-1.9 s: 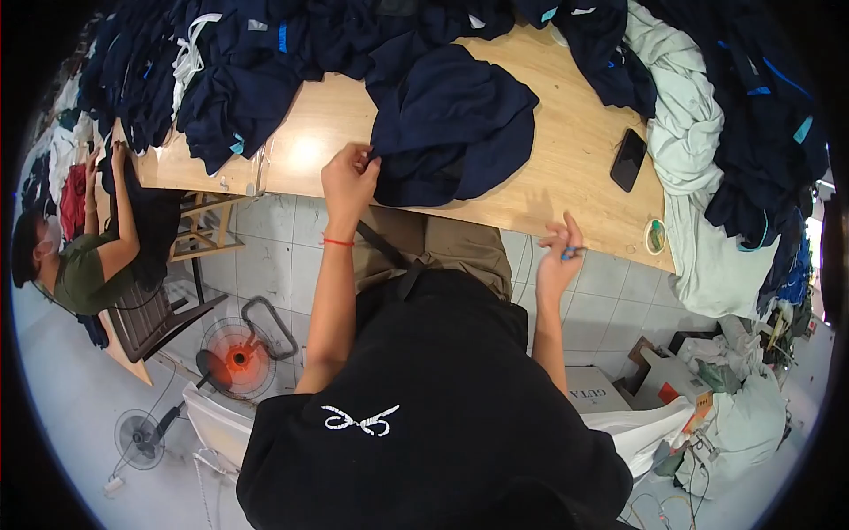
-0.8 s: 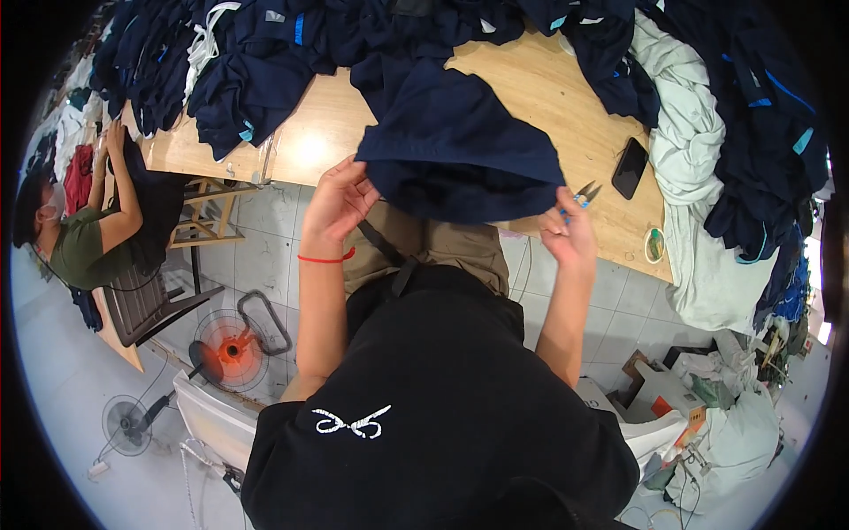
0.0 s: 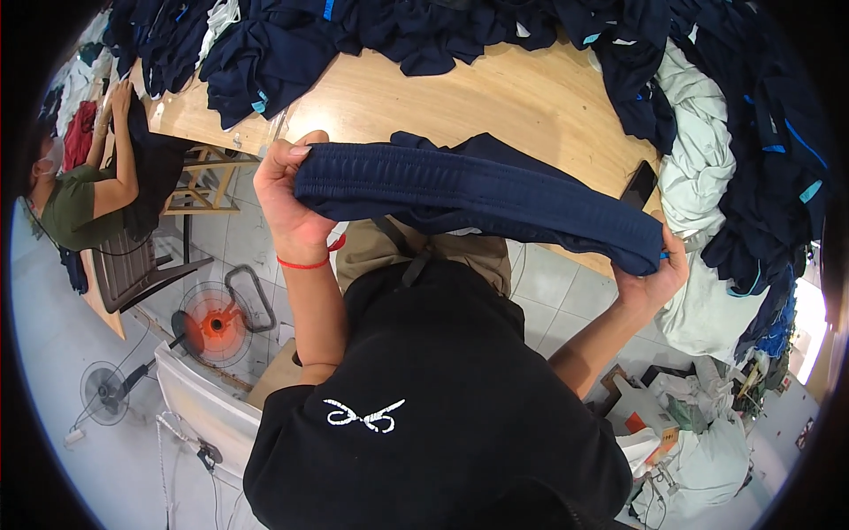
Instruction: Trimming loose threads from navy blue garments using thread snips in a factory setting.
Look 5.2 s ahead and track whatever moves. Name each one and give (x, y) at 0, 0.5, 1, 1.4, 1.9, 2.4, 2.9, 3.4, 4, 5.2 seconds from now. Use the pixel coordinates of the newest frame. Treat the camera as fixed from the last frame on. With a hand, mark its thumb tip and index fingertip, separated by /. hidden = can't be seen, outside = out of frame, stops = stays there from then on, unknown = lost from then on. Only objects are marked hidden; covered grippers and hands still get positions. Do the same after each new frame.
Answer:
navy shorts with white stripes: (475, 192) (478, 182) (478, 181) (489, 182) (493, 174) (479, 172) (505, 168) (489, 158) (515, 184) (458, 174)
blue-handled thread snips: (662, 256) (641, 259) (644, 260) (634, 274) (693, 291) (697, 284) (664, 280) (579, 222) (615, 222) (644, 236)
left hand: (296, 148)/(295, 164) (289, 128)/(353, 112) (264, 140)/(330, 114) (250, 154)/(308, 113) (310, 129)/(301, 104) (295, 138)/(288, 106) (298, 127)/(286, 107) (432, 133)/(452, 135) (456, 159)/(444, 184) (354, 106)/(336, 83)
right hand: (667, 229)/(661, 219) (667, 234)/(665, 235) (665, 234)/(664, 243) (676, 252)/(672, 256) (678, 244)/(684, 255) (675, 244)/(685, 250) (637, 228)/(653, 242) (529, 197)/(536, 176) (581, 190)/(574, 194) (625, 205)/(617, 192)

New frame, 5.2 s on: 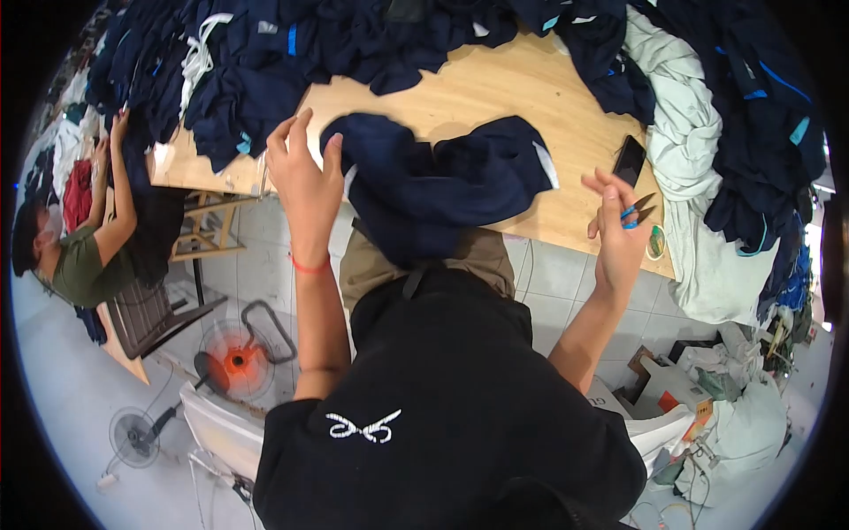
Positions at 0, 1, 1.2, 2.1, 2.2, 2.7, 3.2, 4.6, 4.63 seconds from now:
navy shorts with white stripes: (438, 183) (426, 168) (456, 149) (443, 142) (463, 148) (441, 147) (446, 166) (441, 157) (441, 157)
blue-handled thread snips: (635, 213) (586, 189) (658, 209) (674, 239) (649, 228) (569, 203) (585, 196) (588, 208) (588, 208)
left hand: (328, 133)/(308, 115) (380, 209)/(344, 114) (373, 206)/(331, 97) (309, 111)/(277, 61) (316, 98)/(295, 77) (474, 207)/(475, 197) (390, 160)/(387, 152) (296, 177)/(359, 127) (294, 182)/(356, 131)
right hand: (610, 186)/(601, 174) (572, 183)/(575, 175) (635, 192)/(643, 180) (645, 207)/(656, 205) (616, 198)/(632, 199) (522, 200)/(541, 210) (561, 177)/(550, 191) (585, 185)/(573, 161) (585, 186)/(573, 163)

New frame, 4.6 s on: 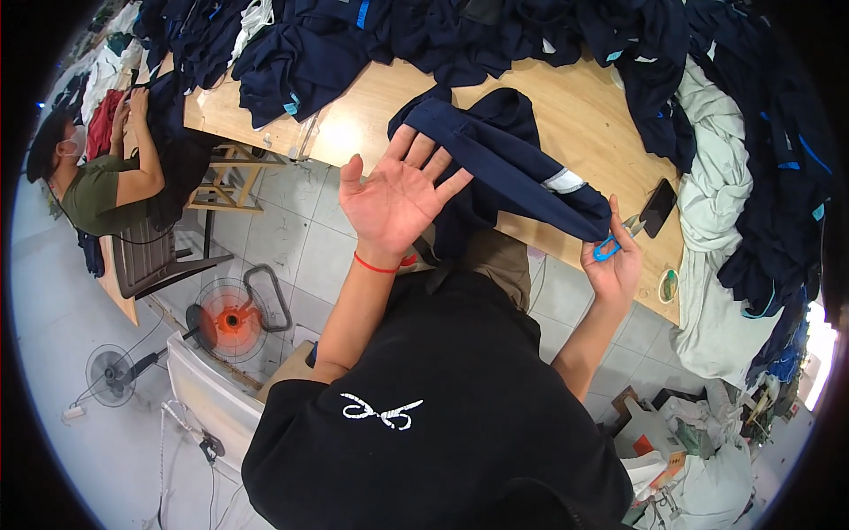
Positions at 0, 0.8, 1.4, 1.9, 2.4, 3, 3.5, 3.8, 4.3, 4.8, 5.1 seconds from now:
navy shorts with white stripes: (494, 162) (487, 161) (481, 153) (479, 130) (484, 156) (485, 151) (496, 150) stops
blue-handled thread snips: (617, 240) (599, 239) (582, 246) (560, 265) (589, 249) (578, 246) (584, 254) (613, 260) (568, 242) stops
left hand: (350, 153)/(421, 117) (367, 140)/(408, 105) (518, 245)/(525, 251) (435, 134)/(481, 121) (465, 140)/(499, 122) (493, 170)/(462, 105) (520, 200)/(480, 118) (524, 202)/(481, 117) (529, 210)/(493, 115) stops
right hand: (618, 218)/(610, 194) (611, 218)/(595, 181) (583, 226)/(568, 170) (544, 245)/(511, 203) (561, 220)/(550, 194) (542, 209)/(549, 204) (542, 212)/(564, 191) (575, 220)/(580, 218) (546, 234)/(567, 225) stops

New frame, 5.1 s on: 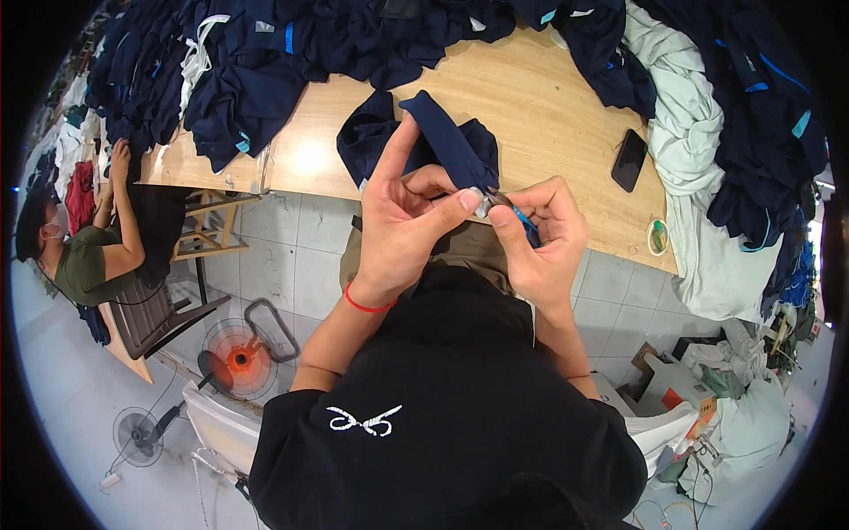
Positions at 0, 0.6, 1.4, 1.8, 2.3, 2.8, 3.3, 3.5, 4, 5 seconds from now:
navy shorts with white stripes: (427, 143) (427, 143) (426, 154) (428, 150) (428, 147) (426, 147) (423, 150) (421, 154) (414, 166) (446, 168)
blue-handled thread snips: (517, 216) (512, 225) (553, 215) (549, 223) (511, 220) (513, 225) (511, 230) (504, 219) (555, 202) (610, 190)
left hand: (470, 199)/(417, 112) (455, 185)/(413, 118) (434, 182)/(376, 110) (456, 191)/(367, 108) (461, 196)/(368, 105) (461, 199)/(365, 106) (462, 209)/(369, 111) (463, 207)/(368, 111) (406, 211)/(336, 132) (414, 196)/(400, 164)
right hand: (489, 208)/(510, 205) (492, 193)/(499, 177) (517, 191)/(517, 178) (516, 202)/(522, 188) (476, 217)/(503, 204) (477, 219)/(505, 210) (482, 221)/(503, 219) (497, 215)/(512, 215) (527, 178)/(532, 186) (577, 168)/(581, 158)

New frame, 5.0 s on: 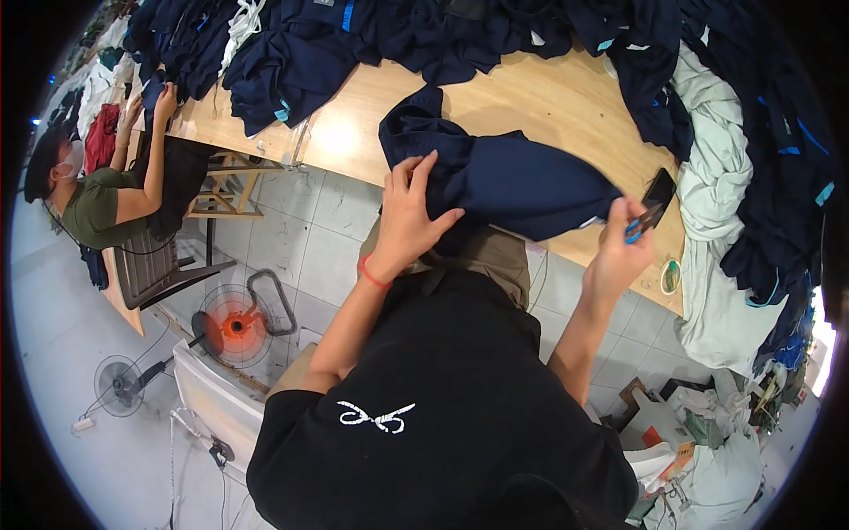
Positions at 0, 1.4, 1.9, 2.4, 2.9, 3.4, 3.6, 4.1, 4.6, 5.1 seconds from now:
navy shorts with white stripes: (491, 175) (498, 152) (498, 152) (498, 152) (498, 152) (498, 152) (498, 152) (470, 164) (493, 153) (502, 150)
blue-handled thread snips: (639, 224) (601, 241) (594, 244) (589, 242) (589, 238) (614, 235) (623, 230) (622, 245) (613, 248) (605, 247)
left hand: (450, 196)/(443, 162) (537, 235)/(549, 229) (531, 235)/(539, 233) (524, 229)/(535, 230) (524, 228)/(531, 225) (463, 198)/(459, 192) (363, 188)/(360, 188) (448, 205)/(434, 202) (436, 160)/(428, 154) (466, 170)/(472, 162)
right hand: (612, 198)/(618, 189) (561, 231)/(569, 230) (552, 232)/(560, 231) (544, 224)/(555, 229) (548, 221)/(556, 226) (574, 214)/(574, 195) (598, 222)/(597, 209) (594, 231)/(595, 217) (590, 238)/(592, 225) (584, 233)/(578, 223)

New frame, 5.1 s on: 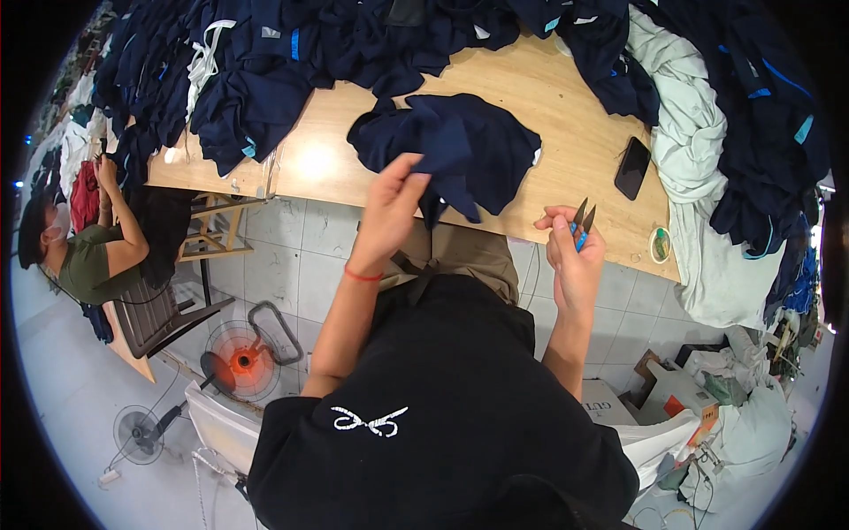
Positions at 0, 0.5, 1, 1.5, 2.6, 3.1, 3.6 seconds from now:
navy shorts with white stripes: (448, 151) (458, 163) (458, 170) (458, 173) (448, 169) (450, 178) (479, 169)
blue-handled thread snips: (581, 228) (509, 201) (521, 203) (544, 201) (578, 210) (578, 208) (553, 201)
left hand: (429, 175)/(434, 166) (390, 193)/(398, 179) (373, 213)/(374, 203) (363, 207)/(379, 203) (301, 185)/(332, 152) (325, 197)/(344, 178) (467, 230)/(466, 219)
right hand: (557, 217)/(550, 209) (480, 197)/(492, 179) (507, 199)/(514, 187) (526, 201)/(525, 193) (576, 183)/(572, 186) (568, 187)/(564, 185) (536, 191)/(524, 195)

